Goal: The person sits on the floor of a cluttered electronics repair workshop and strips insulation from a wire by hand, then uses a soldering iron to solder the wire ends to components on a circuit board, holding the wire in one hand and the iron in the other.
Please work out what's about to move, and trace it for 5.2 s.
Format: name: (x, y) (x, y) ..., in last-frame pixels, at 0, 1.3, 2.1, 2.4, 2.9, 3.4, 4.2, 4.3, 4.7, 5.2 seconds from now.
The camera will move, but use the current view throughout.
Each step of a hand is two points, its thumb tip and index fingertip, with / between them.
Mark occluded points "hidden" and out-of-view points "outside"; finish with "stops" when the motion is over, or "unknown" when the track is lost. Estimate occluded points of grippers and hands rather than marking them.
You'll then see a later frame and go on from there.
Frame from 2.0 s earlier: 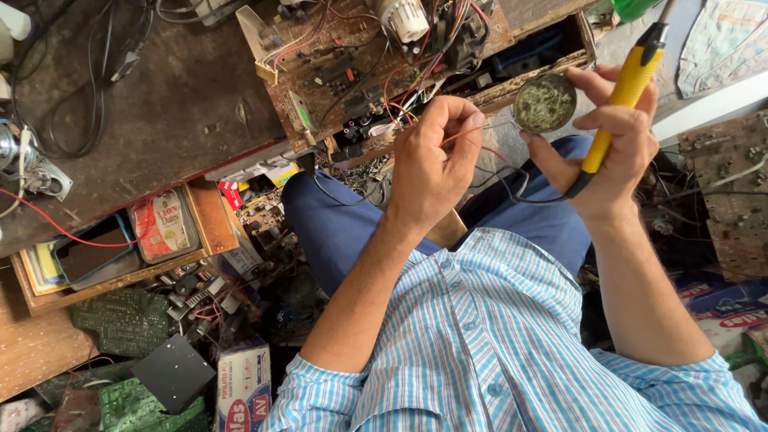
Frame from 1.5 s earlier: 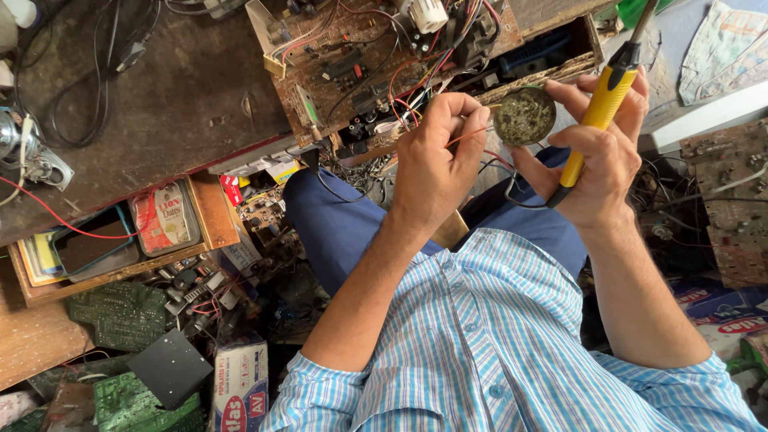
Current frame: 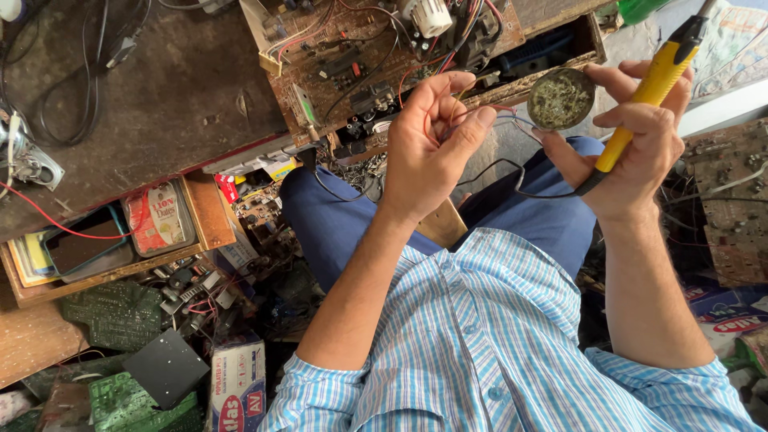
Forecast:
yellow soldering iron: (664, 72) (637, 73) (628, 75) (624, 78) (623, 80) (685, 59) (602, 93) stops
small round flux tin: (560, 100) (540, 104) (534, 106) (530, 108) (529, 110) (577, 86) (516, 121) stops
bunch of thin coloured wires: (478, 110) (467, 100) (476, 99) (476, 100) (478, 102) (477, 122) (489, 137) (490, 140) (487, 130) (485, 136)
left hand: (483, 111)/(474, 84) (468, 102)/(469, 103) (480, 103)/(471, 92) (484, 103)/(472, 90) (484, 103)/(475, 92) (457, 107)/(488, 108) (481, 113)/(484, 140) (483, 112)/(487, 132) (485, 109)/(483, 114) (487, 113)/(479, 115)
right hand: (543, 129)/(607, 118) (528, 133)/(586, 121) (520, 136)/(580, 120) (513, 135)/(577, 123) (513, 139)/(576, 126) (564, 115)/(629, 102) (508, 153)/(557, 136) stops

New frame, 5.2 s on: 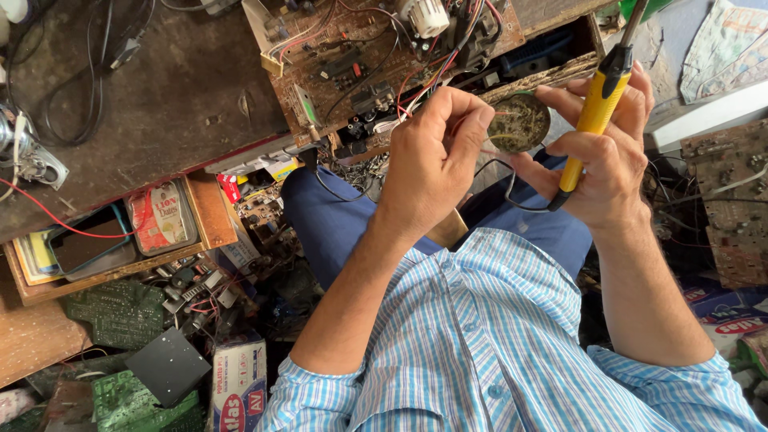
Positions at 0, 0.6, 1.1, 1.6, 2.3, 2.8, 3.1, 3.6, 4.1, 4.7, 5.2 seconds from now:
yellow soldering iron: (604, 96) (590, 103) (664, 32) (692, 32) (668, 238) (619, 210) (587, 216) stops
small round flux tin: (518, 124) (510, 128) (570, 64) hidden hidden hidden hidden hidden hidden hidden hidden
bunch of thin coloured wires: (485, 136) (465, 121) (454, 117) (461, 118) (437, 121) (444, 123) (447, 125) (448, 133) (452, 133) stops
left hand: (487, 113)/(479, 115) (491, 104)/(478, 109) (483, 101)/(474, 107) (479, 112)/(480, 92) (453, 111)/(460, 102) (469, 106)/(473, 106) (467, 111)/(468, 109) (471, 120)/(472, 117) (477, 121)/(478, 113) (478, 114)/(480, 111) (479, 115)/(479, 112)
right hand: (511, 156)/(558, 138) (503, 160)/(548, 144) (555, 85)/(619, 68) (680, 14)/outside (721, 285)/(693, 245) (625, 227)/(643, 210) (587, 228)/(609, 215) (583, 232)/(600, 214) stops

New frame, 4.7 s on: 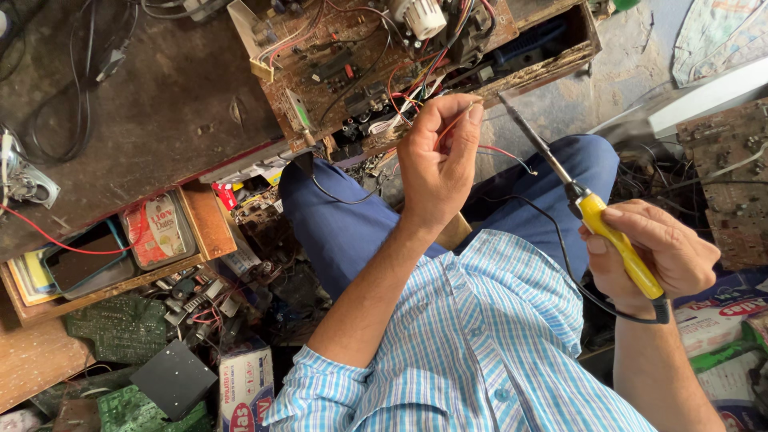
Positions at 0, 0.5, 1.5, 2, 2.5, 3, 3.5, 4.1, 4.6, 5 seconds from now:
yellow soldering iron: (592, 210) (588, 212) (633, 183) (586, 161) (569, 154) (572, 143) (580, 119) (574, 112) (693, 88) (653, 15)
bunch of thin coloured wires: (452, 125) (453, 126) (466, 128) (459, 119) (465, 120) (471, 118) (474, 117) (477, 116) (471, 120) (471, 120)
right hand: (592, 228)/(610, 207) (590, 229)/(607, 208) (633, 196)/(645, 186) (588, 170)/(601, 157) (575, 163)/(580, 149) (576, 161)/(578, 140) (587, 134)/(586, 114) (578, 124)/(573, 103) (698, 105)/(699, 90) (662, 41)/(667, 27)

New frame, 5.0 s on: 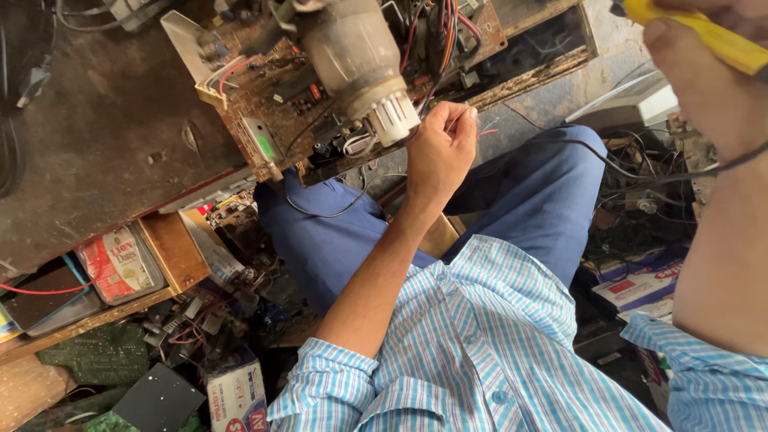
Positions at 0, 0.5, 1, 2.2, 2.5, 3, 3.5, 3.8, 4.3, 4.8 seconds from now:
yellow soldering iron: (654, 11) (632, 5) (647, 6) (573, 149) (575, 145) (576, 144) (573, 132) (606, 144) (598, 218) (591, 216)
bunch of thin coloured wires: (456, 121) (457, 120) (457, 120) (461, 117) (461, 116) (461, 116) (458, 115) (450, 112) (447, 138) (453, 142)
left hand: (473, 108)/(470, 117) (476, 109)/(473, 117) (475, 109)/(472, 118) (478, 106)/(473, 115) (478, 105)/(473, 113) (478, 105)/(473, 112) (475, 103)/(470, 111) (469, 100)/(465, 106) (471, 125)/(467, 131) (480, 129)/(477, 139)
right hand: (663, 41)/(669, 25) (642, 35)/(650, 26) (659, 19)/(662, 16) (586, 171)/(583, 146) (589, 166)/(589, 142) (586, 163)/(589, 141) (584, 146)/(585, 124) (616, 160)/(620, 149) (605, 234)/(615, 217) (594, 232)/(605, 212)

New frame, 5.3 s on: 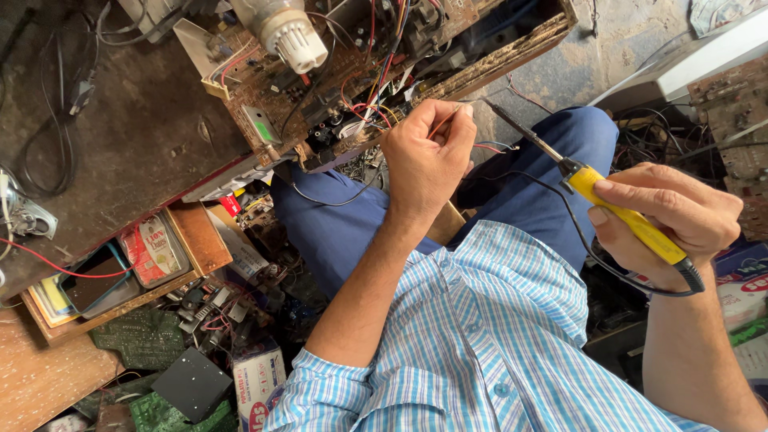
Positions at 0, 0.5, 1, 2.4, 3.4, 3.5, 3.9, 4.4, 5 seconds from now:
yellow soldering iron: (588, 184) (620, 179) (651, 161) (585, 174) (582, 173) (582, 172) (582, 172) (583, 177) (587, 177)
left hand: (470, 107)/(469, 117) (468, 108)/(469, 115) (465, 111)/(478, 105) (467, 105)/(462, 100) stops
right hand: (592, 201)/(601, 179) (625, 190)/(636, 174) (657, 183)/(671, 171) (588, 190)/(601, 168) (586, 188)/(600, 168) (586, 188)/(599, 168) (585, 190)/(599, 167) (587, 191)/(600, 171) (592, 192)/(603, 172)

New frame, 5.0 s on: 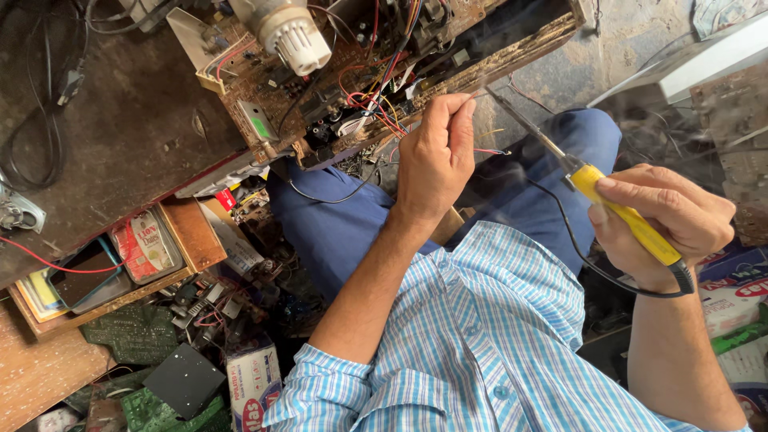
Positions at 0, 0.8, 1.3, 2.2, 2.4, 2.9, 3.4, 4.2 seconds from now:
yellow soldering iron: (589, 181) (590, 179) (592, 155) (566, 135) (565, 134) (560, 127) (560, 117) (561, 125)
right hand: (594, 197)/(605, 177) (592, 198)/(608, 176) (596, 169)/(611, 158) (578, 150)/(580, 132) (576, 150)/(579, 132) (572, 148)/(571, 129) (577, 130)/(579, 117) (574, 137)/(575, 124)

